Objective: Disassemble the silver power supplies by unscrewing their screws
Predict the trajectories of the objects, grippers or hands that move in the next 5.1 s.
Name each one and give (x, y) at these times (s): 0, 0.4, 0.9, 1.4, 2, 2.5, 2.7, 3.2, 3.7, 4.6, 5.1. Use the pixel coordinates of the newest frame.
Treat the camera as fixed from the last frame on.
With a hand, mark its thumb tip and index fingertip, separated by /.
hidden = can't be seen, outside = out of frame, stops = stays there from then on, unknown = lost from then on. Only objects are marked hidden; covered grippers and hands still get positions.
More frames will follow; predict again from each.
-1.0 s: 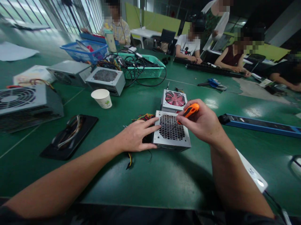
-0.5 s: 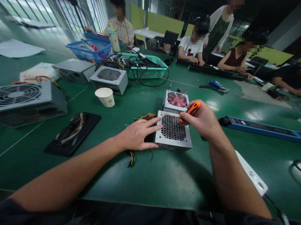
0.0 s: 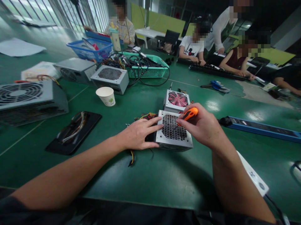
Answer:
orange and black screwdriver: (187, 116) (185, 119) (187, 123) (187, 123) (200, 114) (197, 113) (198, 112) (203, 110) (192, 110) (192, 111) (184, 116)
right hand: (177, 121)/(183, 113) (177, 124)/(181, 116) (179, 128)/(181, 121) (179, 129)/(180, 123) (189, 120)/(192, 114) (187, 119)/(190, 113) (189, 117)/(192, 113) (193, 115)/(198, 109) (182, 116)/(188, 103) (182, 117)/(188, 105) (177, 121)/(179, 111)

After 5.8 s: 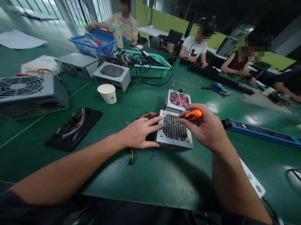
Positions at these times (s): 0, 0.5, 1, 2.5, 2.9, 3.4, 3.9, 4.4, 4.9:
orange and black screwdriver: (190, 116) (201, 112) (199, 115) (191, 117) (203, 112) (198, 111) (194, 114) (189, 117) (193, 113)
right hand: (181, 121)/(184, 110) (190, 116)/(196, 106) (188, 121)/(195, 110) (183, 123)/(187, 114) (192, 118)/(198, 107) (188, 116)/(193, 106) (186, 119)/(188, 111) (183, 122)/(183, 114) (186, 118)/(189, 111)

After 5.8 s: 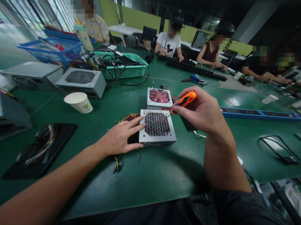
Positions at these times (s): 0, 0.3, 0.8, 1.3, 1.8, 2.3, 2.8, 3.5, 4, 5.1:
orange and black screwdriver: (182, 103) (188, 114) (184, 120) (189, 131) (187, 126) (188, 122) (192, 108) (182, 95) (181, 96) (157, 115)
right hand: (173, 109)/(178, 99) (182, 125)/(182, 115) (179, 129)/(178, 121) (187, 138)/(178, 134) (183, 135)/(178, 128) (183, 130)/(181, 122) (186, 116)/(191, 102) (177, 99)/(182, 88) (175, 100)/(180, 88) (153, 122)/(153, 102)

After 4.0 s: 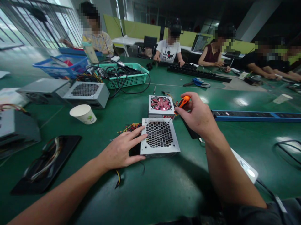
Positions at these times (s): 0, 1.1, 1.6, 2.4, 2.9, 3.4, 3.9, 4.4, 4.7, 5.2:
orange and black screwdriver: (182, 104) (156, 128) (151, 132) (152, 133) (187, 120) (184, 130) (184, 132) (182, 137) (184, 136) (192, 121)
right hand: (176, 109)/(180, 97) (153, 136)/(152, 115) (150, 140)/(143, 115) (153, 141)/(145, 108) (180, 129)/(182, 110) (181, 139)/(179, 127) (182, 140)/(178, 132) (181, 143)/(177, 137) (182, 144)/(178, 137) (187, 129)/(186, 117)

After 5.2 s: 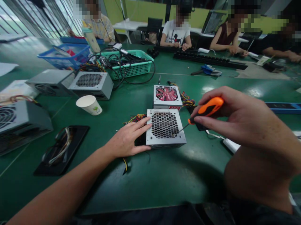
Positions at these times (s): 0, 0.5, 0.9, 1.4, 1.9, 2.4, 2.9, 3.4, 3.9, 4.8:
orange and black screwdriver: (204, 111) (200, 117) (199, 120) (195, 127) (191, 128) (191, 129) (202, 121) (201, 111) (198, 117) (191, 126)
right hand: (197, 120)/(197, 107) (196, 126)/(195, 116) (195, 128)/(193, 119) (194, 132)/(189, 128) (189, 136)/(185, 130) (188, 134)/(183, 131) (197, 128)/(195, 115) (195, 119)/(195, 103) (194, 126)/(191, 113) (190, 133)/(185, 126)

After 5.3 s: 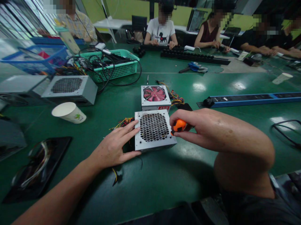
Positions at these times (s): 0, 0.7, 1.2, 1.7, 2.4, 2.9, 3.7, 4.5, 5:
orange and black screwdriver: (178, 128) (186, 122) (183, 124) (181, 127) (181, 129) (188, 113) (182, 122) (179, 130) (207, 105)
left hand: (137, 151)/(141, 127) (137, 152)/(141, 128) (137, 152)/(140, 128) (138, 152)/(141, 128) (139, 153)/(140, 129) (138, 153)/(141, 129) (134, 152)/(138, 133) stops
right hand: (178, 135)/(172, 128) (182, 130)/(178, 121) (180, 133)/(176, 124) (178, 135)/(172, 127) (179, 136)/(173, 130) (184, 124)/(182, 107) (179, 131)/(177, 122) (177, 137)/(170, 131) (200, 114)/(197, 97)

